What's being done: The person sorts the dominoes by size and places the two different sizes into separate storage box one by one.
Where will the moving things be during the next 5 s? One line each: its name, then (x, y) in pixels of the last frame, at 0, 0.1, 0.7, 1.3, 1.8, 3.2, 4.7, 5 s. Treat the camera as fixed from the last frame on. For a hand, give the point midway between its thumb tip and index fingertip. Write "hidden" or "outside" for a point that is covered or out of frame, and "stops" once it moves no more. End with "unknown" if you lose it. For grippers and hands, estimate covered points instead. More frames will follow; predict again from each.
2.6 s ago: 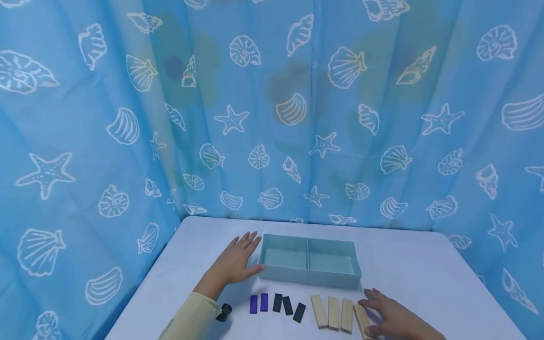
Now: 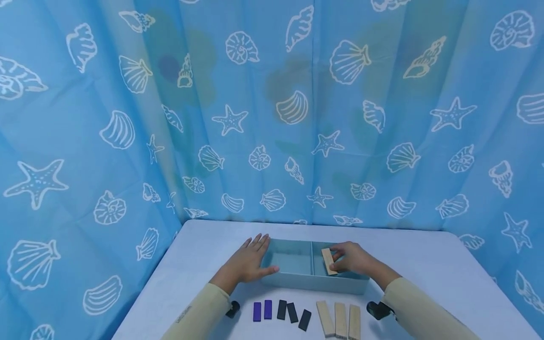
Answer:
large wooden domino block: (329, 262) (326, 262) (318, 264) stops
right hand: (331, 254) (329, 257) (320, 260) (319, 263) (318, 262) (346, 252) (355, 306) (356, 310)

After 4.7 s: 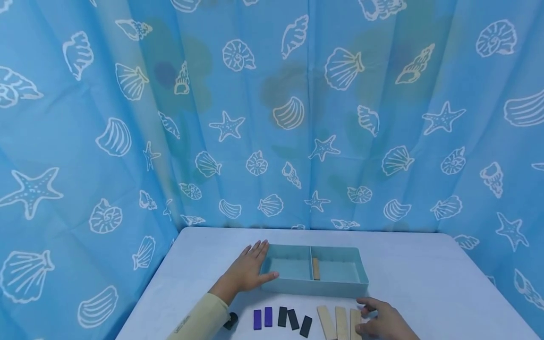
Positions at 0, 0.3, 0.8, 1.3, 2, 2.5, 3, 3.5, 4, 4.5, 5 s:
large wooden domino block: (355, 324) (355, 324) (355, 324) (357, 323) (353, 306) (346, 284) (340, 266) (335, 263) (330, 261) (326, 265) (325, 268)
right hand: (355, 310) (356, 313) (355, 315) (357, 312) (355, 290) (350, 272) (343, 258) (338, 255) (334, 255) (331, 258) (330, 260)

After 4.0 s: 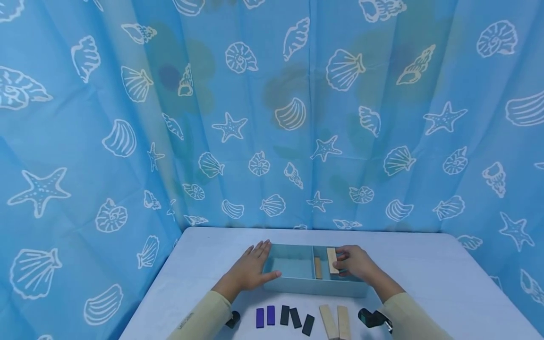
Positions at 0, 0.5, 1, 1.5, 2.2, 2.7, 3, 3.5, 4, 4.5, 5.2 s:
large wooden domino block: (332, 261) (328, 265) (327, 267) stops
right hand: (335, 255) (333, 258) (332, 260) (330, 261) (330, 261) (330, 261) (331, 260) (336, 260) (343, 267) (353, 290) (352, 310)

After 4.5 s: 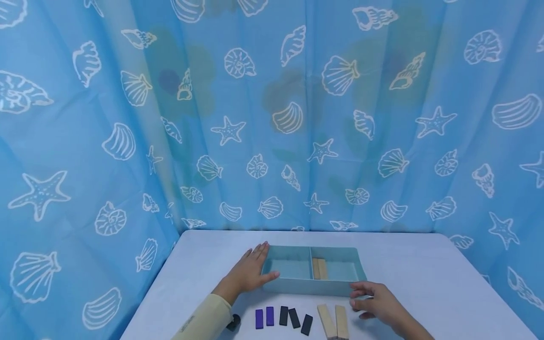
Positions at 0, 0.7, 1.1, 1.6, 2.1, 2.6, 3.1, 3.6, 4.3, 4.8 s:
large wooden domino block: (342, 322) (342, 322) (342, 322) (342, 326) (341, 326) (343, 328) (344, 326) (340, 323) (341, 297) (338, 274)
right hand: (351, 289) (349, 309) (344, 313) (346, 317) (345, 315) (345, 322) (346, 319) (345, 312) (345, 290) (342, 268)

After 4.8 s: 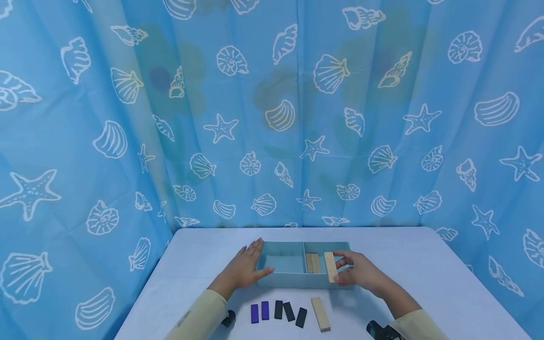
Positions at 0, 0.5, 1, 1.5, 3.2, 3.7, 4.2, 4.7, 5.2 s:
large wooden domino block: (331, 267) (328, 256) (327, 258) (324, 264) stops
right hand: (334, 262) (331, 252) (332, 254) (331, 260) (326, 262) (326, 260) (328, 252) (328, 250) (326, 263)

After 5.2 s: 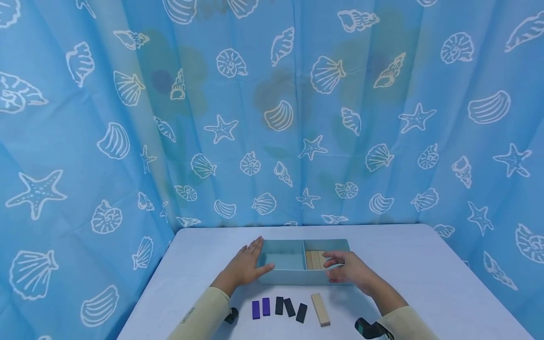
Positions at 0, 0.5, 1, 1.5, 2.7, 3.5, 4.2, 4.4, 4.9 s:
large wooden domino block: (320, 309) (320, 309) (320, 309) (320, 309) (320, 307) (324, 288) (326, 254) (327, 252) (330, 257)
right hand: (325, 260) (326, 277) (323, 289) (320, 299) (320, 297) (326, 276) (329, 246) (330, 244) (333, 256)

